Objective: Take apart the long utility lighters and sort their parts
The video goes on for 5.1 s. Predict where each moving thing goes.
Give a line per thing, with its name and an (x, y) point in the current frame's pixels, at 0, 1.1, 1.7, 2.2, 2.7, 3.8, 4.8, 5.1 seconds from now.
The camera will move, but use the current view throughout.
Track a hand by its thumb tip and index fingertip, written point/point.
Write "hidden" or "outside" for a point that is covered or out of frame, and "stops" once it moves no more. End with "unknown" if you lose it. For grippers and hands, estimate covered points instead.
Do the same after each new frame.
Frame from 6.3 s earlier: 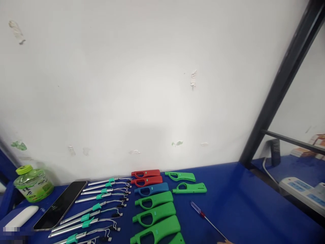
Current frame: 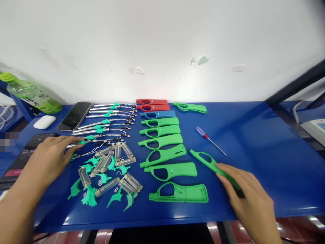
green lighter casing half with slot: (218, 169) (198, 220) (194, 213) (191, 212) (190, 211) (183, 211) (189, 215) (188, 216)
metal lighter nozzle with teal collar and wires: (80, 143) hidden hidden (157, 229) (155, 214) (161, 223) (158, 216) (158, 215)
right hand: (222, 177)/(217, 167) (211, 212)/(202, 211) (219, 224)/(211, 214) (204, 225)/(195, 220) (204, 220)/(192, 214) (187, 219)/(178, 220) (183, 219)/(171, 211) (185, 222)/(169, 210)

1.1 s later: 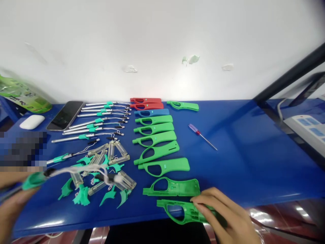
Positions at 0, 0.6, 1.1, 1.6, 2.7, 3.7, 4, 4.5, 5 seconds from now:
green lighter casing half with slot: (189, 211) (185, 205) (183, 204) (182, 204) (174, 203) (180, 207) (180, 208) (179, 206) (180, 205)
metal lighter nozzle with teal collar and wires: hidden hidden (149, 223) (148, 208) (152, 216) (150, 210) (150, 209) (152, 214) (152, 212)
right hand: (202, 203)/(193, 203) (208, 214)/(202, 205) (195, 217)/(187, 212) (195, 211)/(184, 206) (178, 211)/(169, 212) (176, 212)/(163, 204) (177, 214)/(162, 204) (183, 214)/(175, 196) (195, 218)/(173, 209)

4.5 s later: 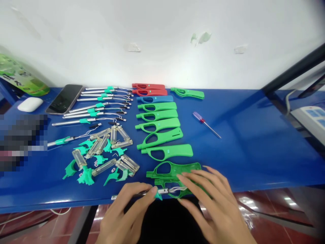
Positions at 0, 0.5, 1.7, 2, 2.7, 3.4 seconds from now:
metal lighter nozzle with teal collar and wires: (155, 193) (155, 191) (150, 184) stops
left hand: (141, 198)/(155, 191) (141, 195)/(155, 189) (137, 189)/(153, 182) (137, 190)/(153, 181) (141, 187)/(158, 184) (135, 188)/(158, 183)
right hand: (185, 195)/(178, 178) (197, 198)/(176, 189) (183, 190)/(164, 184) (182, 189)/(164, 183) (182, 186)/(164, 183) (199, 191)/(190, 181)

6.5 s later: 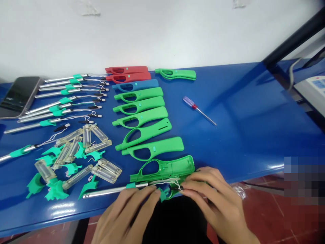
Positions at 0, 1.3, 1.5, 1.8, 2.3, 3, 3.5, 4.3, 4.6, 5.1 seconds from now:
teal plastic trigger: (165, 195) (169, 190) (169, 189) (170, 190) (170, 190) (167, 189) stops
left hand: (154, 222)/(158, 194) (144, 195)/(160, 188) (145, 194)/(161, 188) (149, 190)/(162, 188) (147, 192)/(162, 188) (143, 194)/(157, 188) (140, 194)/(157, 186) (138, 193)/(159, 182) (139, 194)/(158, 183) (142, 192)/(152, 185)
right hand: (187, 188)/(184, 189) (185, 187)/(184, 191) (185, 187)/(184, 191) (186, 188)/(184, 193) (186, 189)/(182, 193) (187, 189)/(182, 191) (187, 188)/(181, 189) (186, 187)/(180, 189) (182, 190)/(180, 184) (172, 189)/(165, 181)

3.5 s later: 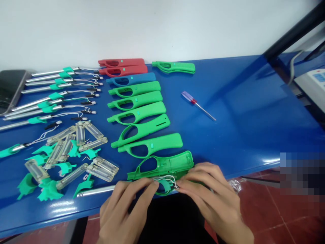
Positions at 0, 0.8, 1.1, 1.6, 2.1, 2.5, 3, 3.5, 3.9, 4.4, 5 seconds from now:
left hand: (138, 192)/(155, 183) (136, 190)/(157, 179) (136, 192)/(156, 180) (140, 190)/(150, 183) (136, 190)/(145, 181) (127, 192)/(141, 183) (122, 193)/(142, 181) unknown
right hand: (186, 184)/(179, 186) (185, 184)/(179, 186) (181, 187)/(178, 181) (170, 186)/(164, 179) (167, 186)/(162, 179) (167, 185)/(161, 180) (168, 187)/(162, 181) (171, 186)/(164, 180) (190, 179)/(181, 180) (182, 178)/(175, 179) (177, 177)/(175, 179)

